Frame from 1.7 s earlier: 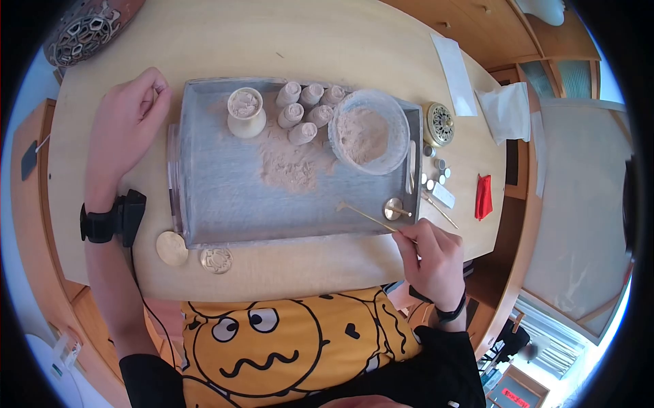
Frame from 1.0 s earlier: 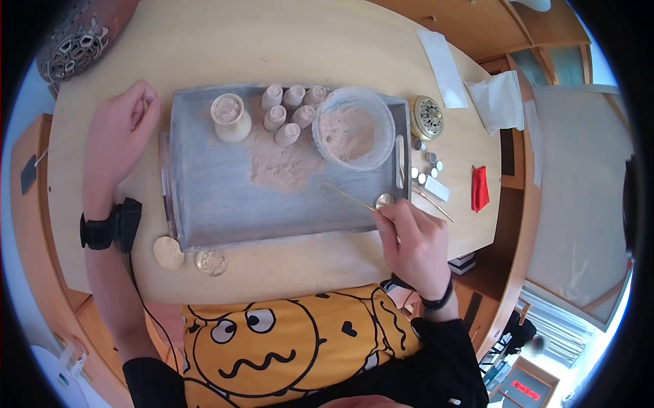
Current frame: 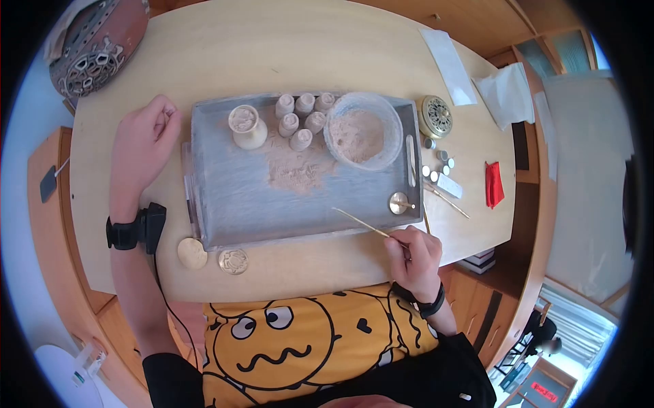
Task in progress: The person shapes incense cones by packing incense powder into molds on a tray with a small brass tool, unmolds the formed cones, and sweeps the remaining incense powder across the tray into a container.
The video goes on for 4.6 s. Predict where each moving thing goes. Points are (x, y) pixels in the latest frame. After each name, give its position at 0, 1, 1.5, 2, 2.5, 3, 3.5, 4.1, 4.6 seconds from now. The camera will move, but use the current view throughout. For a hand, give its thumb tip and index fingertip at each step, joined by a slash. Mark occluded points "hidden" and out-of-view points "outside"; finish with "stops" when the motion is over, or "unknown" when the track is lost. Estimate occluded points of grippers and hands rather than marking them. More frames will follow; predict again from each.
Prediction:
small brass spatula tool: (374, 228) (381, 215) (348, 171) (348, 171) (350, 173) (362, 175) (354, 168) (348, 174) (348, 170)
right hand: (385, 239)/(393, 239) (393, 229)/(401, 228) (360, 188)/(369, 185) (359, 187)/(367, 183) (359, 188)/(367, 186) (376, 196)/(385, 192) (369, 192)/(378, 189) (365, 193)/(372, 191) (369, 191)/(373, 188)

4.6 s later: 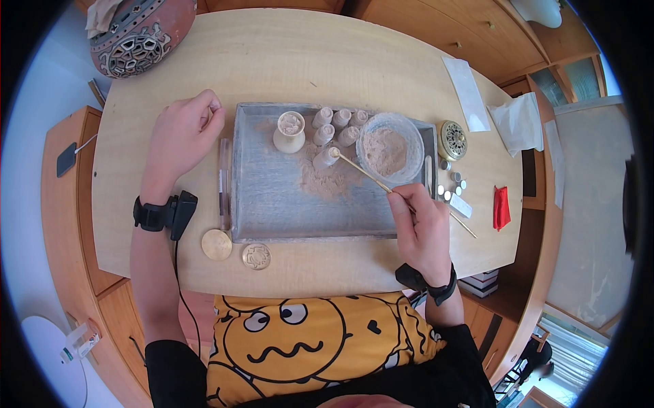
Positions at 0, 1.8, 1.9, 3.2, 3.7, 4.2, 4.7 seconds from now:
small brass spatula tool: (376, 181) (375, 192) (376, 193) (390, 174) (415, 150) (414, 153) (408, 154)
right hand: (392, 201)/(396, 198) (386, 215)/(393, 209) (388, 214)/(395, 210) (398, 193)/(403, 189) (426, 173)/(427, 173) (424, 172)/(426, 170) (412, 177)/(417, 166)

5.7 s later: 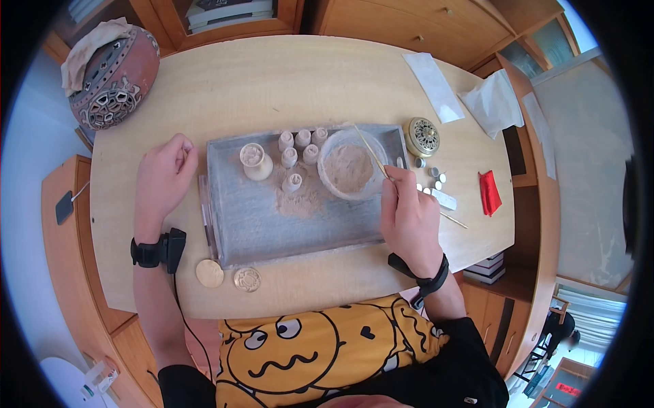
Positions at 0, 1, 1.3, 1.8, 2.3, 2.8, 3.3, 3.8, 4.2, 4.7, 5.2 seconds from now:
small brass spatula tool: (378, 161) (384, 188) (395, 184) (406, 183) (412, 191) (428, 190) (450, 125) (440, 128) (436, 127) (422, 127) (430, 121)
clear plastic powder container: (352, 163) (352, 164) (352, 164) (362, 155) (371, 154) stops
right hand: (385, 184)/(387, 174) (387, 201)/(388, 194) (401, 197)/(403, 192) (412, 195)/(413, 189) (420, 211)/(422, 205) (432, 198)/(426, 188) (458, 124)/(440, 121) (455, 116)/(443, 124) (447, 119)/(437, 124) (441, 117)/(428, 122) (445, 110)/(431, 118)

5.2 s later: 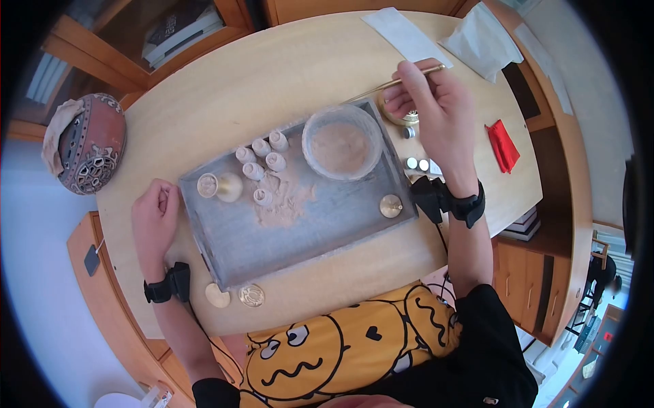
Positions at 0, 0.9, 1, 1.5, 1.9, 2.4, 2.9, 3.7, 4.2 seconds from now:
small brass spatula tool: (389, 85) (378, 84) (372, 88) (374, 86) (366, 93) (373, 90) (355, 102) (355, 106) (370, 92)
right hand: (402, 66)/(392, 80) (386, 68)/(377, 82) (386, 69)/(378, 83) (382, 73)/(374, 86) (379, 77)/(373, 88) (382, 77)/(373, 90) (365, 94)/(365, 97) (361, 104)/(367, 103) (374, 79)/(371, 84)

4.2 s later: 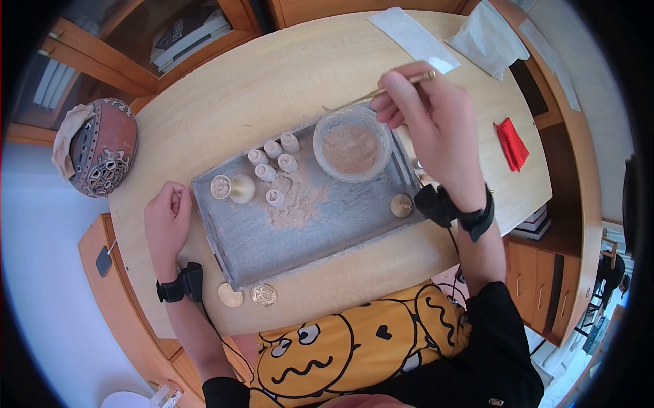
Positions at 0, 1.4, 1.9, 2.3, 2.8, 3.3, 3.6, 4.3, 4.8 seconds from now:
small brass spatula tool: (378, 93) (331, 81) (337, 106) (333, 99) (340, 117) (347, 143) (333, 169) (345, 223) (369, 232)
clear plastic powder container: (353, 144) (353, 144) (353, 144) (353, 144) (353, 144) (343, 146) (339, 145) (347, 140) (347, 140)
right hand: (381, 80)/(379, 85) (322, 48)/(335, 74) (316, 81)/(343, 98) (316, 84)/(336, 102) (323, 103)/(345, 118) (333, 138)/(354, 140) (323, 187)/(332, 177) (372, 248)/(347, 236) (397, 251)/(381, 241)

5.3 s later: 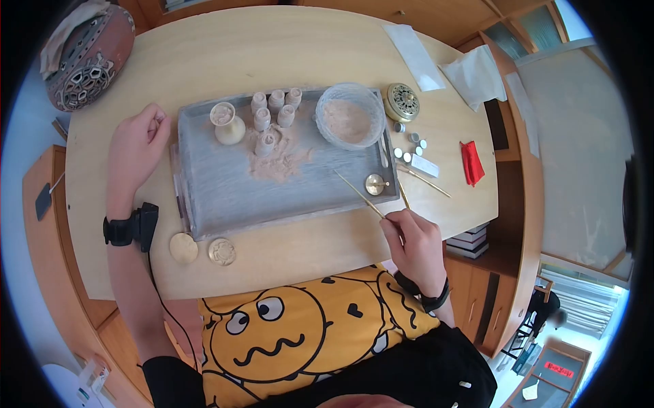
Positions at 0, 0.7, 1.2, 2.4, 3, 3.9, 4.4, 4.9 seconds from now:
small brass spatula tool: (371, 205) (359, 205) (325, 204) (224, 161) (285, 107) (240, 104) (237, 106) (229, 129)
small brass vase: (227, 122) (227, 122) (227, 122) (227, 122) (227, 122) (225, 127) (231, 136) (225, 155)
right hand: (387, 224)/(390, 222) (381, 220)/(383, 220) (355, 213)/(358, 210) (216, 170)/(217, 165) (309, 93)/(295, 98) (245, 87)/(246, 96) (234, 87)/(238, 104) (223, 113)/(229, 127)

